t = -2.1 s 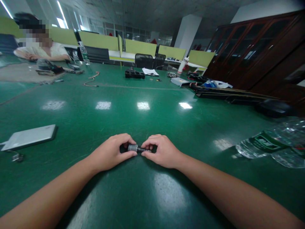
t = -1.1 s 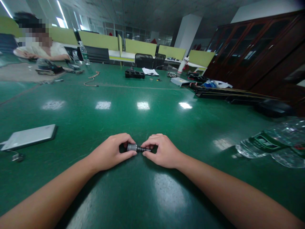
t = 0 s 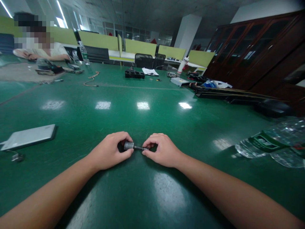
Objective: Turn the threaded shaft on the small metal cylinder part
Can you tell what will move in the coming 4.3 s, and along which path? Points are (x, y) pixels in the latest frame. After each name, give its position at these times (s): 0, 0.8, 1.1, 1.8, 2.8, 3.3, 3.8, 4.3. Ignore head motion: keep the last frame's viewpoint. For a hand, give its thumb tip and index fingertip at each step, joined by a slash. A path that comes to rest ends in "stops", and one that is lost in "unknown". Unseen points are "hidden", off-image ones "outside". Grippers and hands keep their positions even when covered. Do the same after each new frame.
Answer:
left hand: (132, 149)/(132, 147) (129, 146)/(130, 144) (132, 148)/(132, 144) (135, 152)/(136, 145) (136, 153)/(138, 146) (136, 154)/(138, 147) (136, 153)/(137, 147) (132, 145)/(134, 142)
right hand: (144, 152)/(143, 150) (145, 148)/(144, 146) (145, 150)/(142, 143) (143, 149)/(141, 147) (141, 152)/(139, 149) (143, 153)/(141, 150) (142, 154)/(143, 149) (146, 148)/(145, 146)

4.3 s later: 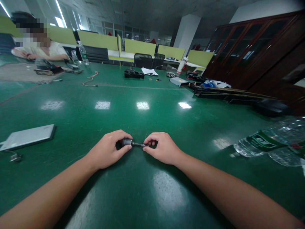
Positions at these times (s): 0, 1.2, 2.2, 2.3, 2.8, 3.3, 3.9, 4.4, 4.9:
left hand: (131, 145)/(133, 141) (134, 149)/(136, 144) (134, 148)/(136, 142) (134, 148)/(136, 142) (133, 148)/(134, 142) (131, 149)/(133, 144) (130, 145)/(130, 141) (132, 149)/(135, 141) (133, 153)/(136, 145)
right hand: (146, 148)/(144, 146) (143, 149)/(141, 146) (138, 148)/(137, 145) (138, 148)/(137, 145) (141, 149)/(139, 146) (143, 150)/(142, 148) (147, 145)/(145, 143) (143, 147)/(140, 144) (141, 150)/(137, 147)

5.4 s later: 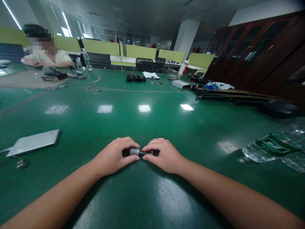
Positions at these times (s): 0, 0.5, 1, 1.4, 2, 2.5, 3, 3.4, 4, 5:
left hand: (139, 158)/(141, 150) (139, 157)/(140, 150) (139, 156)/(140, 150) (138, 155)/(139, 150) (137, 153)/(137, 149) (136, 151)/(135, 147) (137, 155)/(138, 148) (138, 155)/(139, 149) (139, 158)/(140, 150) (139, 157)/(139, 150)
right hand: (144, 157)/(141, 153) (146, 156)/(143, 154) (146, 158)/(145, 154) (149, 156)/(148, 153) (150, 154)/(148, 152) (154, 149)/(152, 148) (149, 152)/(146, 149) (146, 154)/(143, 151) (145, 157)/(141, 153) (148, 157)/(145, 153)

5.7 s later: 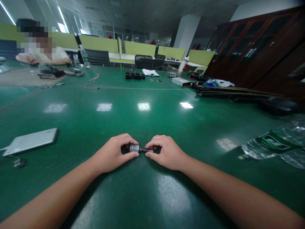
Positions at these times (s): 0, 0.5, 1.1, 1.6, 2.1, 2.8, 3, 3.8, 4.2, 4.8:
right hand: (147, 154)/(145, 151) (155, 148)/(152, 147) (150, 151)/(147, 149) (148, 152)/(145, 148) (148, 152)/(144, 149) (145, 157)/(141, 153) (145, 156)/(142, 153) (147, 157)/(143, 154) stops

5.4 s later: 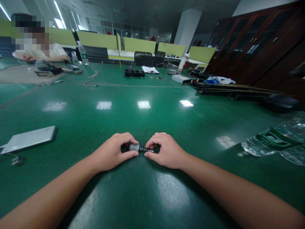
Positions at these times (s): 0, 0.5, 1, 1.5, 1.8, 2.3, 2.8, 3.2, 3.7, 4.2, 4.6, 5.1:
right hand: (146, 155)/(146, 151) (153, 147)/(153, 145) (148, 150)/(148, 148) (147, 152)/(143, 147) (145, 152)/(142, 149) (142, 153)/(140, 150) (144, 153)/(142, 150) (145, 153)/(144, 150) (146, 153)/(146, 151) (151, 147)/(153, 147) (149, 150)/(150, 149) (147, 152)/(143, 148)

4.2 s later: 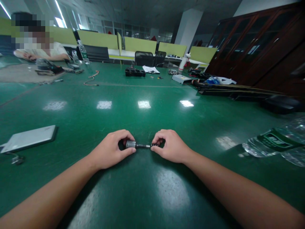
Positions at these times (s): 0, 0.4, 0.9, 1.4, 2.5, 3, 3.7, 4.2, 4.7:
left hand: (136, 149)/(134, 144) (135, 149)/(134, 144) (136, 151)/(136, 145) (138, 155)/(138, 147) (139, 153)/(138, 147) (140, 153)/(138, 147) (136, 149)/(135, 145) stops
right hand: (152, 147)/(154, 146) (150, 150)/(151, 148) (148, 152)/(144, 148) (144, 154)/(141, 150) (147, 153)/(143, 150) (146, 154)/(145, 150) (150, 150)/(149, 149) (152, 147)/(151, 146) (148, 149)/(147, 147)

